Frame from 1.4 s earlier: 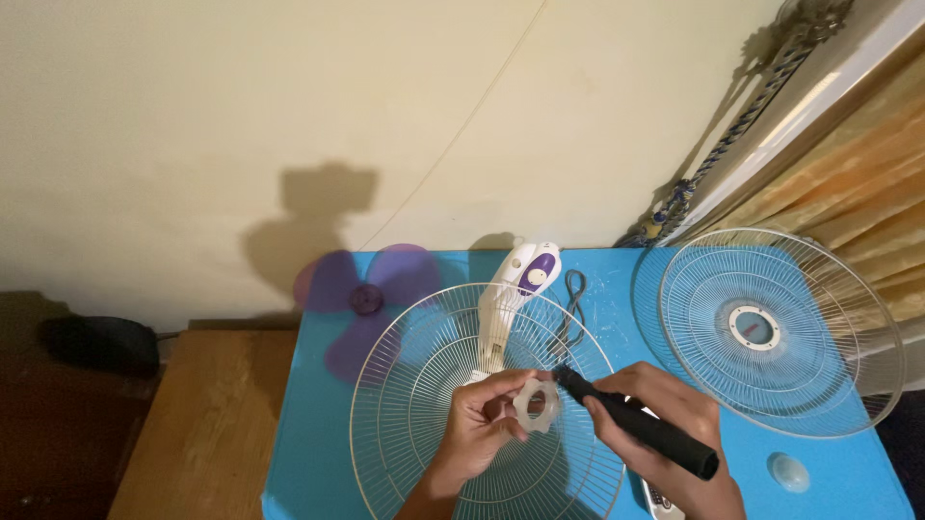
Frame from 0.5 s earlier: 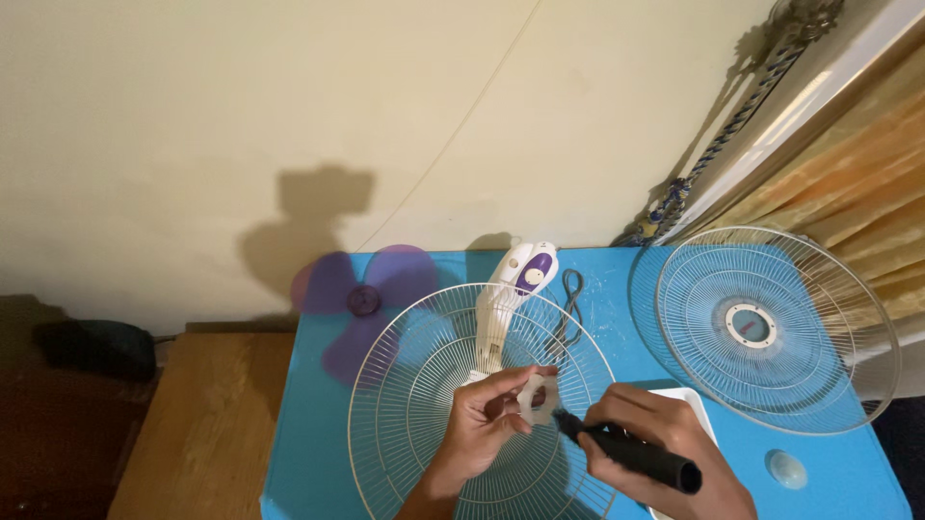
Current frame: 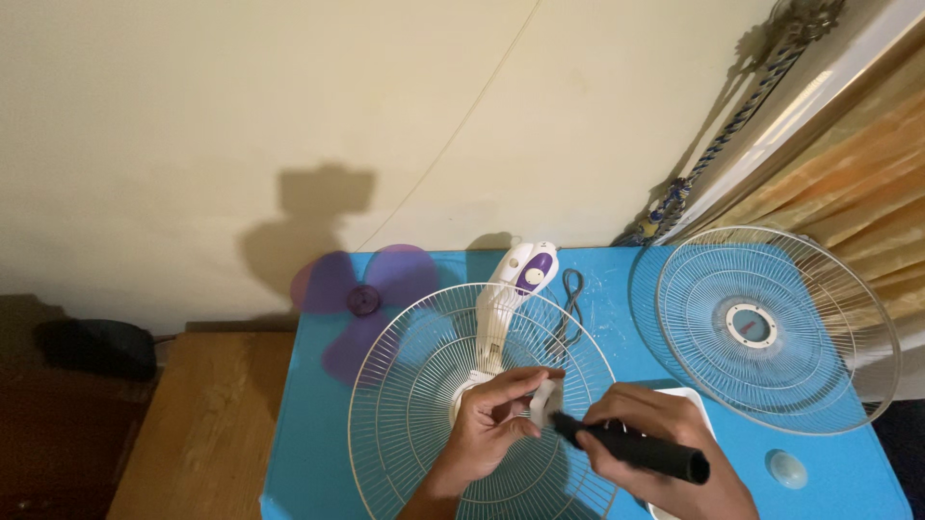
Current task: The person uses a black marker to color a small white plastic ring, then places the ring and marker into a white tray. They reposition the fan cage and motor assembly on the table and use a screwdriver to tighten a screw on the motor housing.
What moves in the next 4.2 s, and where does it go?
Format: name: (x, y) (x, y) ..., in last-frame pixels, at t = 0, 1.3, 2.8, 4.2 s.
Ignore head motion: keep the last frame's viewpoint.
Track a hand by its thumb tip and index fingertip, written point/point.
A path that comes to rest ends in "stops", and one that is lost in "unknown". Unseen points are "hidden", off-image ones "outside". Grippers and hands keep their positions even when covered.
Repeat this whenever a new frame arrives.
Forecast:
black marker-like brush: (630, 446) (612, 429) (617, 455) (624, 434)
right hand: (577, 442)/(588, 435) (559, 427)/(567, 414) (568, 457)/(569, 440) (579, 423)/(583, 404)

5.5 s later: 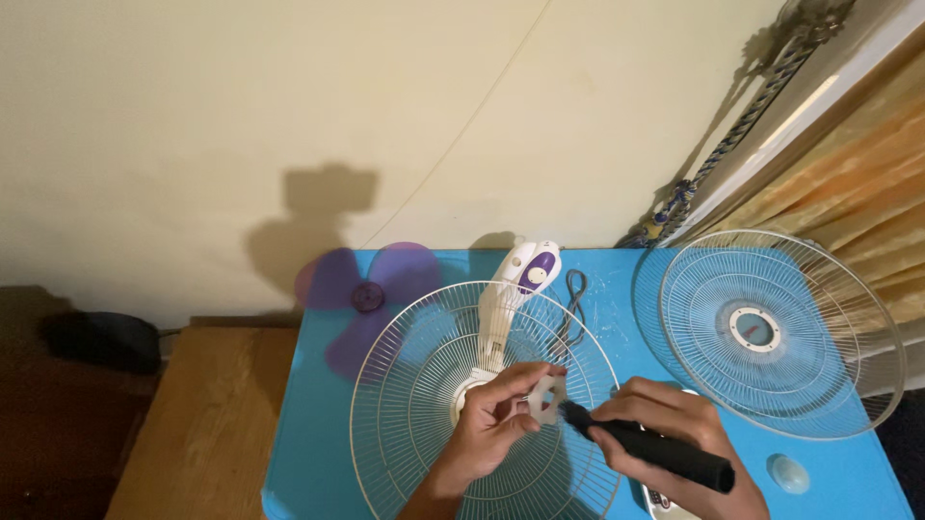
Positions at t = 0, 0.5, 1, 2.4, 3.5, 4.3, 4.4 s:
black marker-like brush: (646, 445) (627, 429) (628, 416) (612, 439) (636, 423) (612, 426) (616, 426)
left hand: (543, 424)/(548, 366) (532, 432)/(543, 379) (525, 418)/(529, 369) (535, 421)/(540, 373) (546, 428)/(538, 371) (554, 436)/(544, 377) (556, 445)/(543, 379)
right hand: (595, 441)/(597, 426) (580, 430)/(582, 411) (577, 413)/(579, 407) (562, 435)/(567, 422) (587, 415)/(592, 411) (565, 426)/(570, 413) (571, 426)/(581, 424)

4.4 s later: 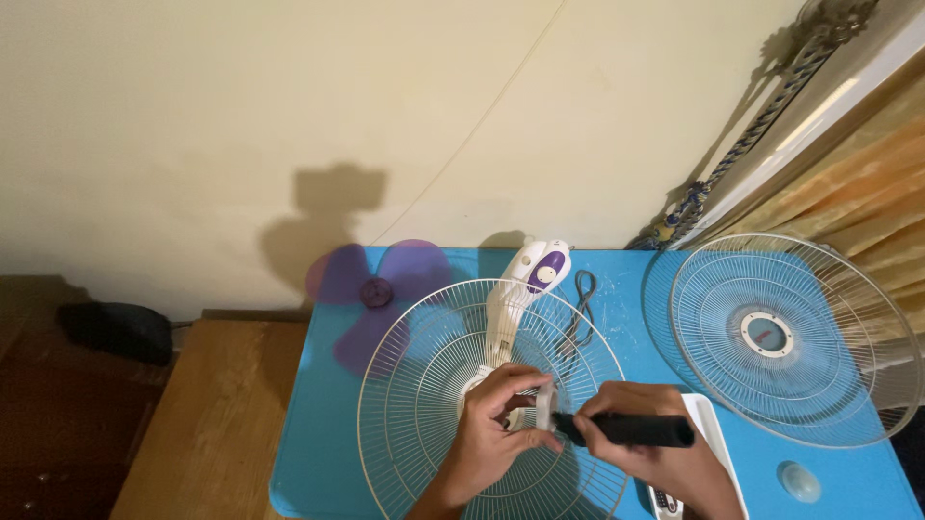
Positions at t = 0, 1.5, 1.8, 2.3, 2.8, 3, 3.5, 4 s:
black marker-like brush: (624, 428) (620, 431) (627, 430) (627, 430) (621, 441) (633, 442) (642, 444) (642, 446)
left hand: (564, 444)/(553, 379) (558, 441)/(547, 378) (559, 441)/(551, 377) (545, 447)/(546, 383) (536, 455)/(544, 393) stops
right hand: (580, 427)/(590, 425) (573, 428)/(581, 420) (579, 431)/(581, 413) (575, 434)/(579, 419) (566, 447)/(575, 438) (578, 437)/(589, 433) (586, 442)/(589, 428) (588, 449)/(588, 430)

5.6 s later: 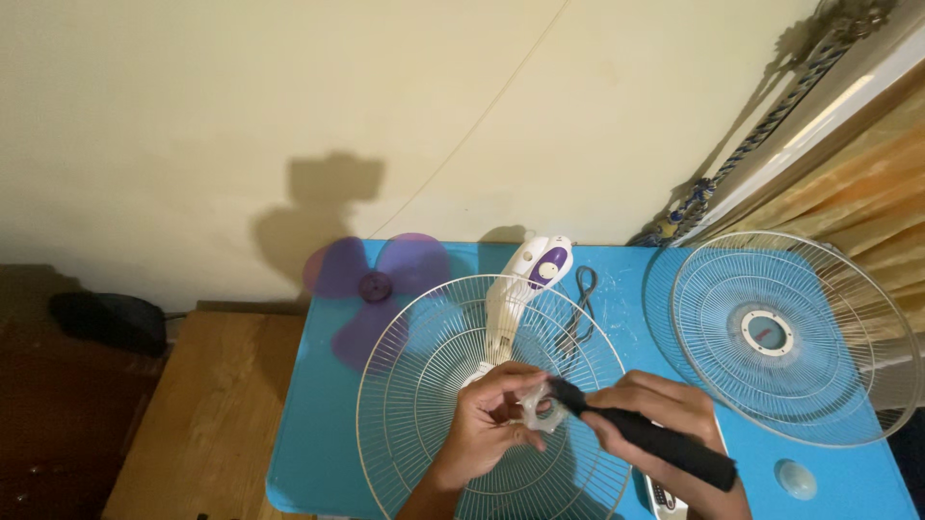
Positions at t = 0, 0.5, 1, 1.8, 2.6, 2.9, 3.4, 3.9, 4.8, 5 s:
black marker-like brush: (643, 433) (650, 439) (635, 442) (629, 452) (632, 440) (625, 438) (621, 425) (620, 429) (644, 454) (623, 453)
left hand: (547, 442)/(546, 376) (534, 429)/(532, 367) (536, 434)/(534, 369) (548, 444)/(543, 377) (558, 451)/(555, 381) (554, 445)/(550, 379) (547, 433)/(532, 375) (549, 433)/(536, 380) (554, 446)/(548, 384) (556, 450)/(548, 389)
right hand: (589, 423)/(591, 403) (589, 420)/(596, 403) (588, 443)/(582, 411) (575, 444)/(578, 426) (574, 437)/(585, 423) (579, 443)/(588, 430) (566, 418)/(574, 402) (566, 430)/(575, 411) (586, 457)/(590, 439) (574, 460)/(571, 429)

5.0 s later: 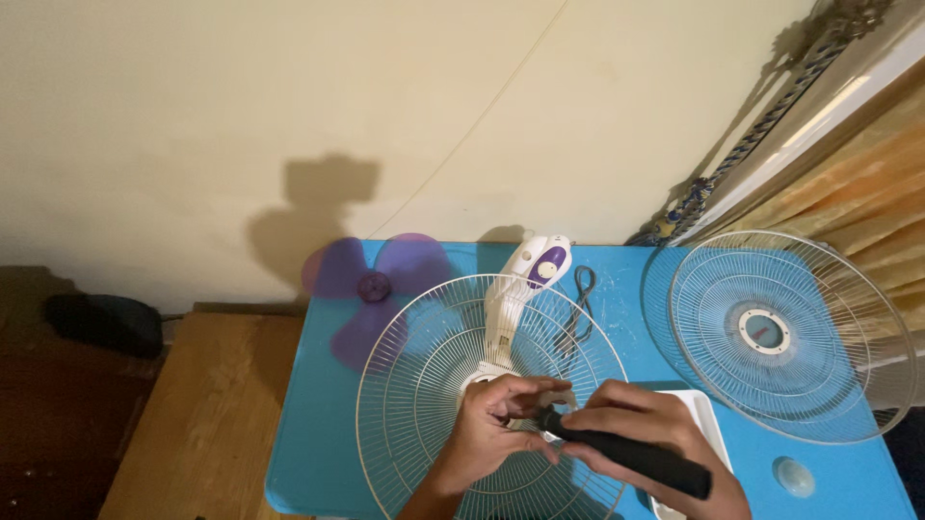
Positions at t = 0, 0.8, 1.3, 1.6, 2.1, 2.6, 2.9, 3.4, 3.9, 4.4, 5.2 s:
black marker-like brush: (624, 451) (648, 437) (652, 424) (639, 437) (618, 444) (618, 436) (636, 446) (633, 439) (633, 430) (641, 431) (625, 429)
left hand: (557, 449)/(550, 388) (555, 438)/(545, 379) (551, 434)/(548, 372) (551, 436)/(550, 373) (557, 435)/(552, 373) (564, 436)/(557, 376) (561, 439)/(556, 374) (555, 432)/(553, 370) (552, 429)/(553, 372) (542, 417)/(550, 370) (534, 414)/(557, 384)
right hand: (576, 459)/(573, 428) (594, 432)/(594, 414) (598, 418)/(600, 404) (586, 432)/(586, 413) (576, 439)/(570, 416) (577, 434)/(571, 411) (583, 439)/(583, 423) (581, 437)/(582, 423) (577, 424)/(583, 415) (580, 421)/(583, 405) (566, 422)/(573, 410)

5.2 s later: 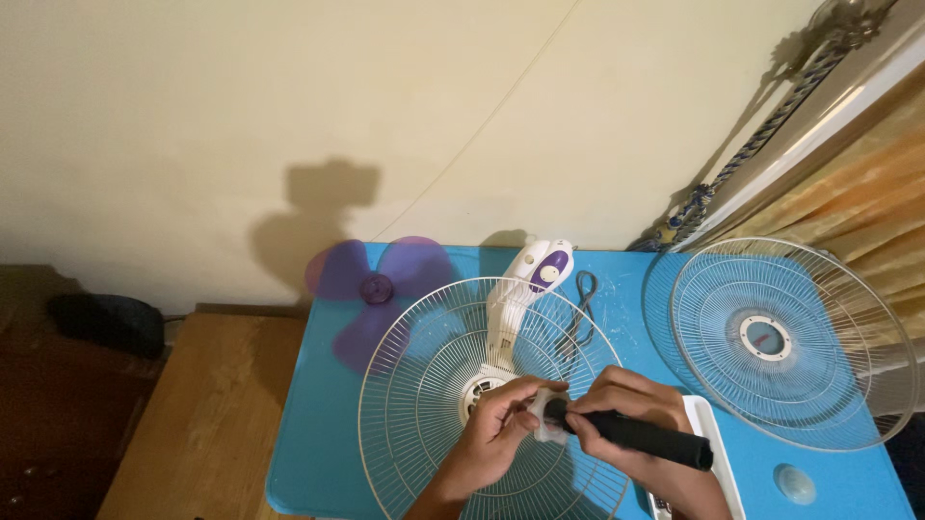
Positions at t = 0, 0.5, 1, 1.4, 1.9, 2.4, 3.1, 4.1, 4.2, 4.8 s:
white plastic ring nut: (548, 416) (545, 405) stops
black marker-like brush: (629, 432) (630, 426) (647, 425) (621, 430) (620, 434) (623, 440) (621, 432) (640, 422) (629, 424) (620, 438)
left hand: (538, 415)/(561, 387) (536, 411)/(553, 371) (540, 417)/(549, 377) (552, 429)/(551, 370) (548, 428)/(549, 376) (551, 424)/(548, 377) (549, 410)/(549, 374) (537, 415)/(552, 382) (536, 416)/(553, 380) (541, 422)/(546, 381)
right hand: (570, 424)/(577, 413) (574, 419)/(579, 405) (590, 416)/(600, 413) (572, 425)/(571, 402) (576, 436)/(572, 420) (574, 442)/(574, 428) (572, 426)/(571, 406) (578, 416)/(587, 410) (568, 426)/(572, 413) (565, 434)/(579, 427)

